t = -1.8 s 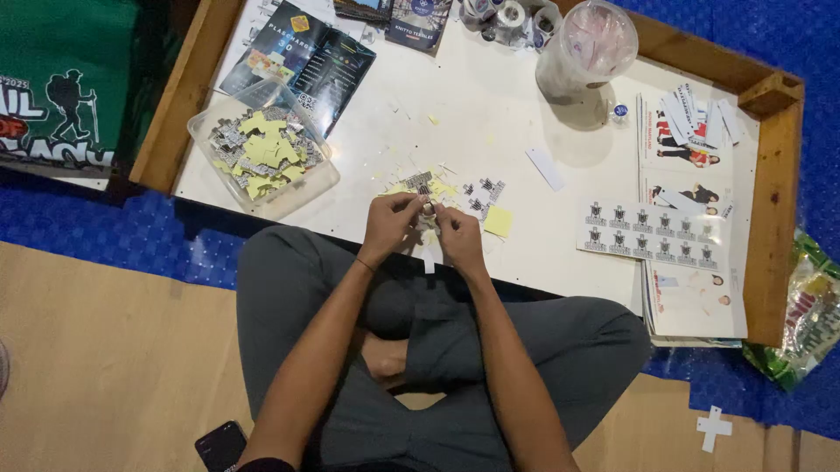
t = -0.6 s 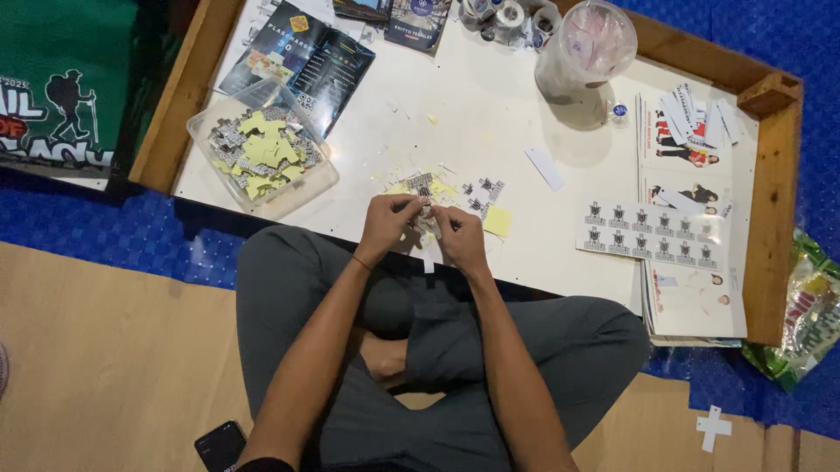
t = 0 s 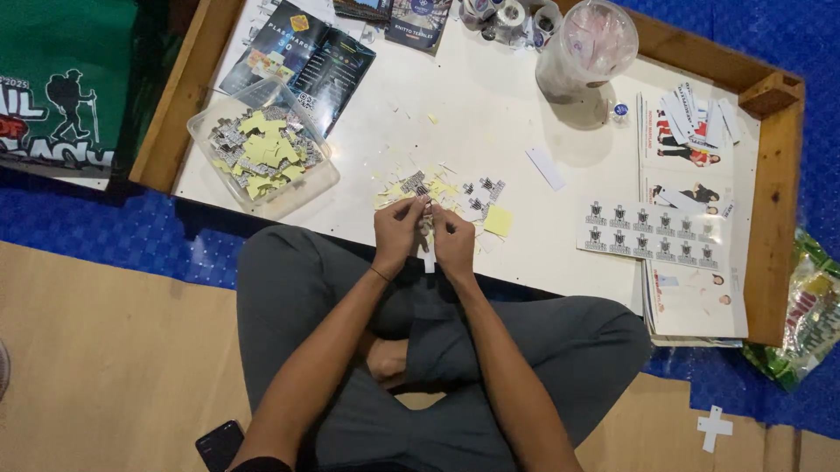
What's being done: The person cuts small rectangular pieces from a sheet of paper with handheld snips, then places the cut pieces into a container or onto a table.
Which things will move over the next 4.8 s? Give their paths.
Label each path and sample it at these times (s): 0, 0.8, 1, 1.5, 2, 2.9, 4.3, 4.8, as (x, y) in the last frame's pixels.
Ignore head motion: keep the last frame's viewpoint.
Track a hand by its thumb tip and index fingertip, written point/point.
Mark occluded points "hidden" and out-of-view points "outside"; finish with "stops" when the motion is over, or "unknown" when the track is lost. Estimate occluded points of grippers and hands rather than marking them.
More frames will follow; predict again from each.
small black snips: (432, 210) (432, 211) (431, 210) (431, 212) (442, 211) (455, 215) stops
printed sticker with yellow backing: (413, 184) (412, 184) (412, 184) (413, 186) (412, 185) (423, 184) (436, 198) (436, 197)
right hand: (436, 200)/(422, 215) (436, 202)/(423, 211) (435, 203)/(422, 211) (436, 203)/(425, 212) (448, 203)/(432, 206) (442, 203)/(438, 208) (443, 206)/(447, 221) (439, 204)/(441, 209)

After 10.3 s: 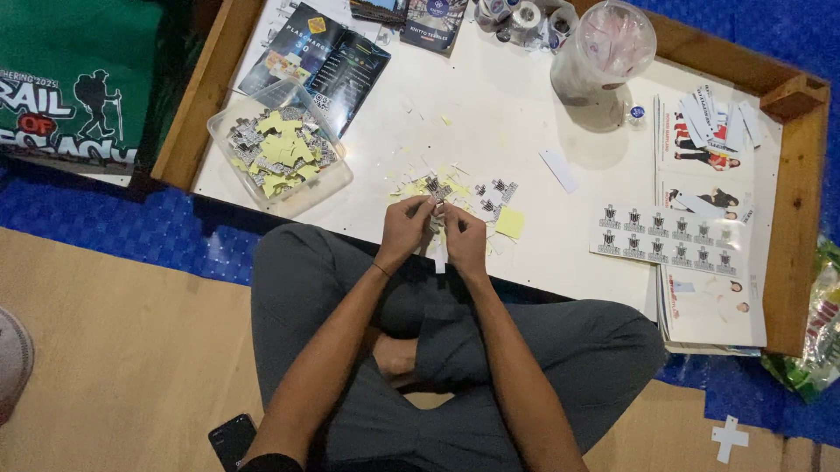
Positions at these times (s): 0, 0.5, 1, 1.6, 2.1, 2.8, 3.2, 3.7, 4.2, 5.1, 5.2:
small black snips: (444, 208) (465, 214) (465, 214) (450, 210) (446, 211) stops
right hand: (447, 203)/(436, 212) (445, 204)/(449, 199) (447, 204)/(446, 208) (456, 200)/(437, 214) (448, 204)/(438, 225) (446, 205)/(437, 222) stops

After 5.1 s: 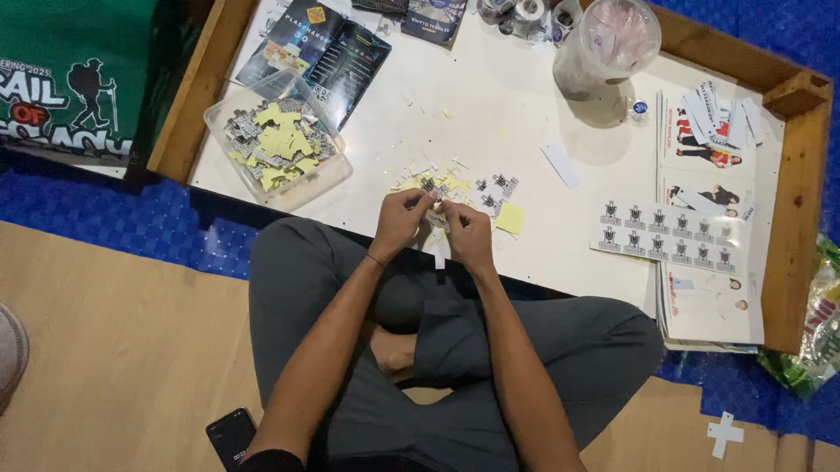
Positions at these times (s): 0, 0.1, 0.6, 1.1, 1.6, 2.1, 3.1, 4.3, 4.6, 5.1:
small black snips: (442, 207) (442, 207) (443, 205) (444, 205) (466, 213) (463, 210) (439, 206) (463, 210) (476, 204) (473, 206)
printed sticker with yellow backing: (432, 187) (432, 187) (432, 187) (431, 188) (440, 194) (443, 193) (433, 178) (442, 185) (449, 202) (448, 195)
left hand: (435, 195)/(434, 207) (434, 193)/(431, 207) (435, 194)/(435, 205) (432, 195)/(433, 208) (445, 199)/(442, 208) (434, 190)/(433, 204) (429, 185)/(432, 187) (435, 191)/(436, 193) stops
right hand: (444, 203)/(436, 213) (444, 199)/(435, 212) (445, 200)/(434, 213) (442, 202)/(438, 208) (456, 194)/(451, 196) (444, 207)/(447, 205) (449, 200)/(431, 207) (455, 196)/(444, 203) (461, 195)/(459, 207) (458, 197)/(458, 206)

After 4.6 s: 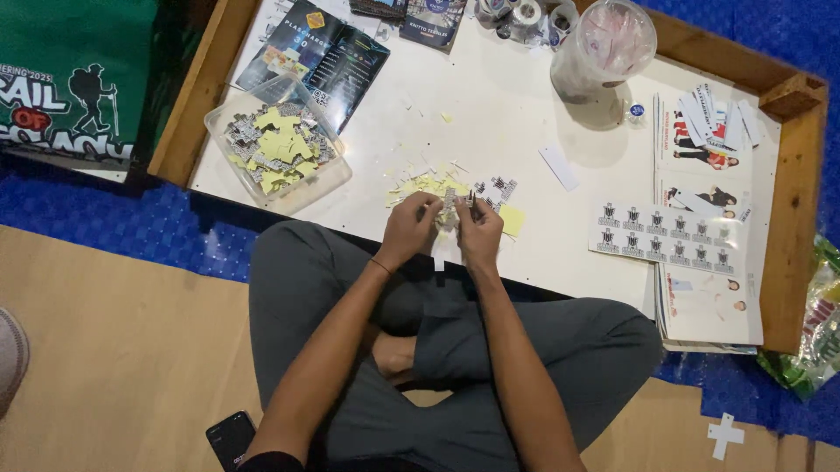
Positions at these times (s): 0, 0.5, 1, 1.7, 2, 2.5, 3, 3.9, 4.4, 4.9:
small black snips: (474, 207) (471, 209) (454, 209) (438, 208) (439, 208) (440, 208) (440, 208) (472, 208) stops
printed sticker with yellow backing: (448, 206) (446, 199) (443, 195) (447, 189) (449, 188) (449, 188) (450, 189) (456, 196) stops
right hand: (459, 198)/(458, 210) (456, 200)/(456, 209) (461, 193)/(446, 219) (440, 205)/(435, 228) (442, 204)/(438, 228) (441, 201)/(438, 232) (441, 206)/(433, 220) (459, 199)/(458, 211) stops

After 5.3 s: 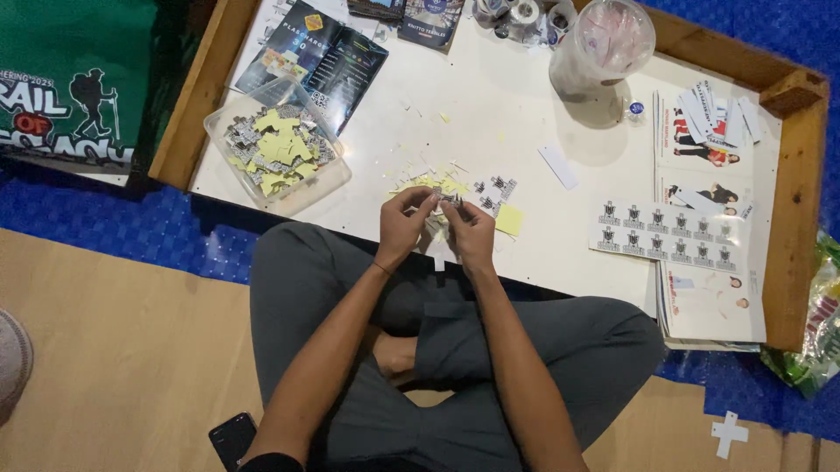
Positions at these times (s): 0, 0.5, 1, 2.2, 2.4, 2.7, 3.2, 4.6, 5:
small black snips: (462, 210) (469, 201) (470, 203) (472, 202) (468, 203) (467, 203) (496, 215) (537, 198) (521, 200)
printed sticker with yellow backing: (446, 198) (442, 199) (443, 200) (446, 197) (443, 198) (441, 205) (386, 145) hidden hidden
yellow paper square: (509, 219) (509, 219) (509, 219) (509, 219) (509, 219) (509, 219) (509, 219) (509, 219) (529, 198)
left hand: (437, 195)/(434, 190) (430, 193)/(430, 188) (431, 195)/(430, 190) (438, 201)/(433, 184) (438, 201)/(434, 182) (435, 202)/(442, 186) (383, 153)/(381, 144) (425, 199)/(454, 182) (424, 200)/(451, 180)
right hand: (444, 202)/(446, 213) (456, 196)/(451, 205) (455, 197)/(454, 203) (457, 197)/(456, 203) (452, 199)/(453, 201) (450, 197)/(451, 197) (482, 208)/(477, 208) (523, 200)/(525, 195) (496, 215)/(511, 196)

